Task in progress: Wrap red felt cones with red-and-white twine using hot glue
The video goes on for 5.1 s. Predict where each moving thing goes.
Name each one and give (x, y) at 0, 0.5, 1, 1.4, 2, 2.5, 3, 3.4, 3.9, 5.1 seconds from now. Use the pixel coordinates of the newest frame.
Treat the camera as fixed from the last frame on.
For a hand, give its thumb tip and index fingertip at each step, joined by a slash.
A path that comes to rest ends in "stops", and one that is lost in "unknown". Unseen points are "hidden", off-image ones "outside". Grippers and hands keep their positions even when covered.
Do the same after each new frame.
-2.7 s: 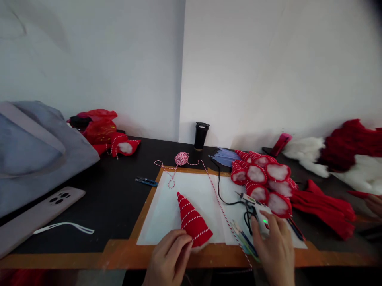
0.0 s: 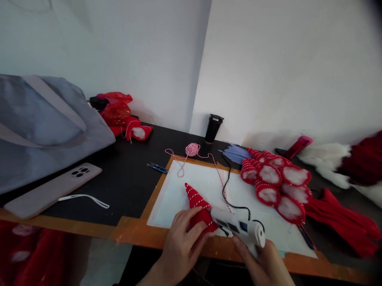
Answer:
white hot glue gun: (239, 228) (243, 225) (228, 208) (225, 206) (223, 200) (217, 196) (219, 191) (210, 188) (209, 189) (281, 221)
left hand: (201, 230)/(207, 227) (202, 231)/(207, 227) (203, 232)/(207, 224) (204, 232)/(209, 222) (204, 234)/(208, 224) (204, 236)/(209, 223) (204, 236)/(209, 223) (203, 236)/(208, 224) (203, 236)/(208, 223) (197, 232)/(199, 228)
right hand: (233, 237)/(234, 247) (237, 236)/(236, 239) (226, 219)/(231, 228) (224, 217)/(235, 230) (221, 210)/(223, 216) (217, 205)/(219, 206) (218, 201)/(222, 209) (210, 196)/(214, 203) (211, 195)/(214, 202) (274, 218)/(278, 229)

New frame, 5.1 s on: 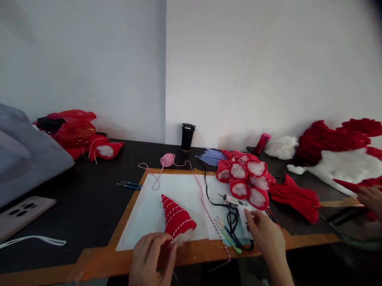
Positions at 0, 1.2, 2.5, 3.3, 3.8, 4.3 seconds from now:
green-handled thread snips: (229, 236) (221, 230) (184, 243) (177, 249) (200, 223) hidden
left hand: (170, 244)/(171, 238) (167, 248)/(172, 241) (165, 254)/(171, 248) unknown
right hand: (243, 210)/(248, 219) (229, 232)/(225, 235) (185, 246)/(186, 238) (177, 251)/(178, 242) (208, 226)/(201, 211) (184, 238)/(174, 226)

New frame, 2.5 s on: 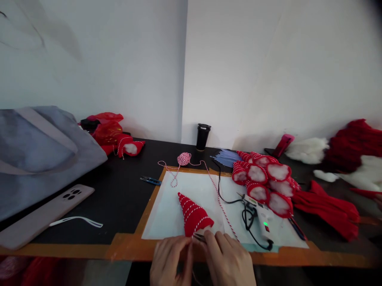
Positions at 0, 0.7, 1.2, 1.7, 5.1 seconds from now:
red felt cone wrapped in twine: (194, 217) (194, 218) (194, 218) (192, 216) (196, 207)
green-handled thread snips: (203, 239) (196, 243) (216, 222) hidden hidden
right hand: (205, 242)/(205, 234) (199, 245)/(198, 237) (225, 225)/(218, 210) (204, 234)/(194, 222) unknown

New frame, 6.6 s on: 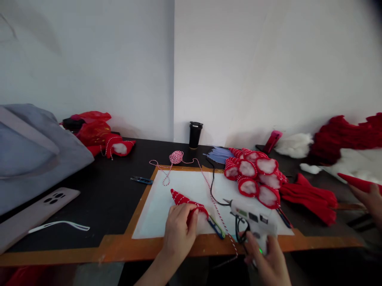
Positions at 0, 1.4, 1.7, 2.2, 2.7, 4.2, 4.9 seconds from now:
left hand: (195, 210)/(198, 211) (196, 211)/(201, 211) (196, 212)/(201, 211) (199, 214)/(201, 212) (197, 211)/(200, 211) (197, 224)/(201, 215) (186, 231)/(192, 222)
right hand: (246, 231)/(248, 234) (207, 212)/(203, 212) (207, 210)/(202, 208) (207, 207)/(206, 211) (208, 210)/(204, 212) (206, 214)/(201, 208) (218, 220)/(216, 211)

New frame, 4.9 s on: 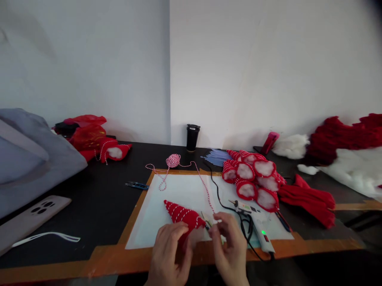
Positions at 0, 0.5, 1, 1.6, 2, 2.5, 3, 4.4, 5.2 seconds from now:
green-handled thread snips: (208, 225) (219, 231) (236, 226) (220, 244) (213, 246) (210, 246) (210, 246) (209, 246) (212, 238)
right hand: (217, 228)/(214, 218) (231, 235)/(224, 229) (242, 234)/(240, 226) (218, 250)/(215, 228) (213, 251)/(207, 228) (210, 251)/(204, 228) (211, 251)/(205, 229) (209, 250)/(203, 229) (213, 245)/(208, 226)

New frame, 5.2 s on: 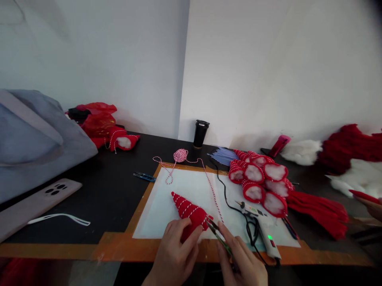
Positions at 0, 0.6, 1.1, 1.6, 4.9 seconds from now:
red felt cone wrapped in twine: (190, 213) (191, 214) (188, 223) (252, 161) hidden
green-handled thread snips: (220, 238) (235, 225) (237, 229) stops
left hand: (191, 238)/(202, 228) (190, 238)/(196, 225) (163, 242)/(176, 225) (147, 212)/(154, 203) (280, 262)/(284, 246)
right hand: (221, 245)/(217, 225) (236, 230)/(235, 216) (197, 244)/(215, 211) (245, 171)/(268, 152) unknown

